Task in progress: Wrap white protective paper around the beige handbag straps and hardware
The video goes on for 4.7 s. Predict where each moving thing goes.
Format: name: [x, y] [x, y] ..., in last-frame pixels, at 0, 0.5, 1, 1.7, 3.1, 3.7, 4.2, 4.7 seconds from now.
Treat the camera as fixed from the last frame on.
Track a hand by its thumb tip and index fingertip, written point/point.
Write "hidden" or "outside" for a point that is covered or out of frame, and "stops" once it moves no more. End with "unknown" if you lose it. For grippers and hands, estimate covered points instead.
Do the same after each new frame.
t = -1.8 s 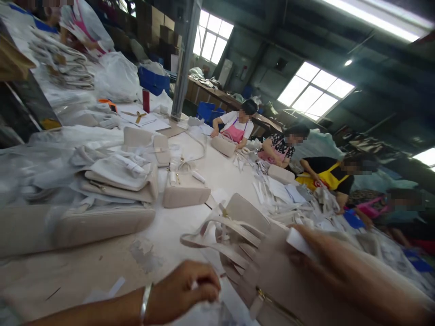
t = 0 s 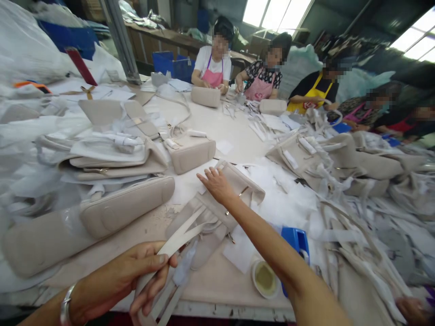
beige handbag with loose straps: [219, 201] [209, 235] [222, 242] [209, 282] [212, 209] [195, 224] stops
left hand: [171, 255]/[179, 268] outside outside [199, 238]/[188, 235] [184, 209]/[182, 206] [144, 265]/[149, 255] outside outside
right hand: [209, 185]/[200, 177] [214, 226]/[231, 217] [226, 222]/[234, 213] outside/[167, 300] [231, 227]/[231, 231] unknown

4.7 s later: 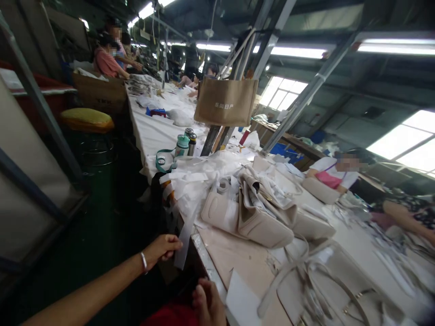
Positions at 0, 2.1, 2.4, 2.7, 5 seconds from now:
long white protective paper strip: hidden hidden [194, 189] [204, 199] outside
left hand: [184, 244]/[178, 247] [196, 184]/[191, 181] [208, 183]/[202, 182] [218, 186]/[214, 189] unknown

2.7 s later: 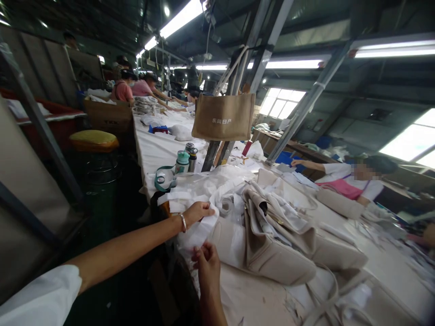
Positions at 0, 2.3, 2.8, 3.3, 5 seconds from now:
long white protective paper strip: [203, 228] outside outside outside outside
right hand: [199, 245]/[200, 243] outside outside unknown

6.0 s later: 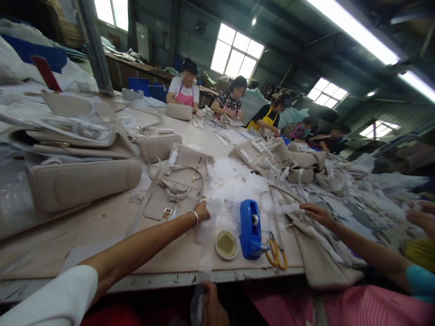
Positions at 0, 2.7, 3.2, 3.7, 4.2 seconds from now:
long white protective paper strip: [206, 249] outside outside outside outside
left hand: [212, 216]/[212, 210] outside outside outside outside

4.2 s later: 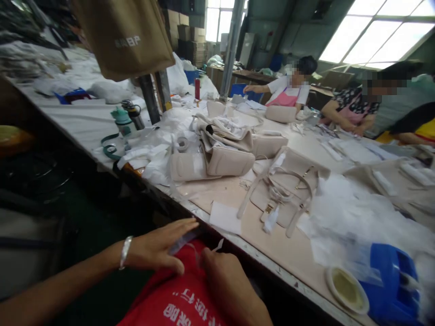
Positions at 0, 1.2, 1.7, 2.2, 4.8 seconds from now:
long white protective paper strip: [190, 241] [171, 223] [184, 215] [199, 207] [205, 233]
square white paper sheet: [225, 217] [216, 238] hidden hidden hidden
left hand: [180, 274]/[196, 233] [174, 223]/[165, 239] unknown
right hand: [210, 265]/[206, 268] [234, 243]/[225, 233] [349, 232]/[362, 236] unknown

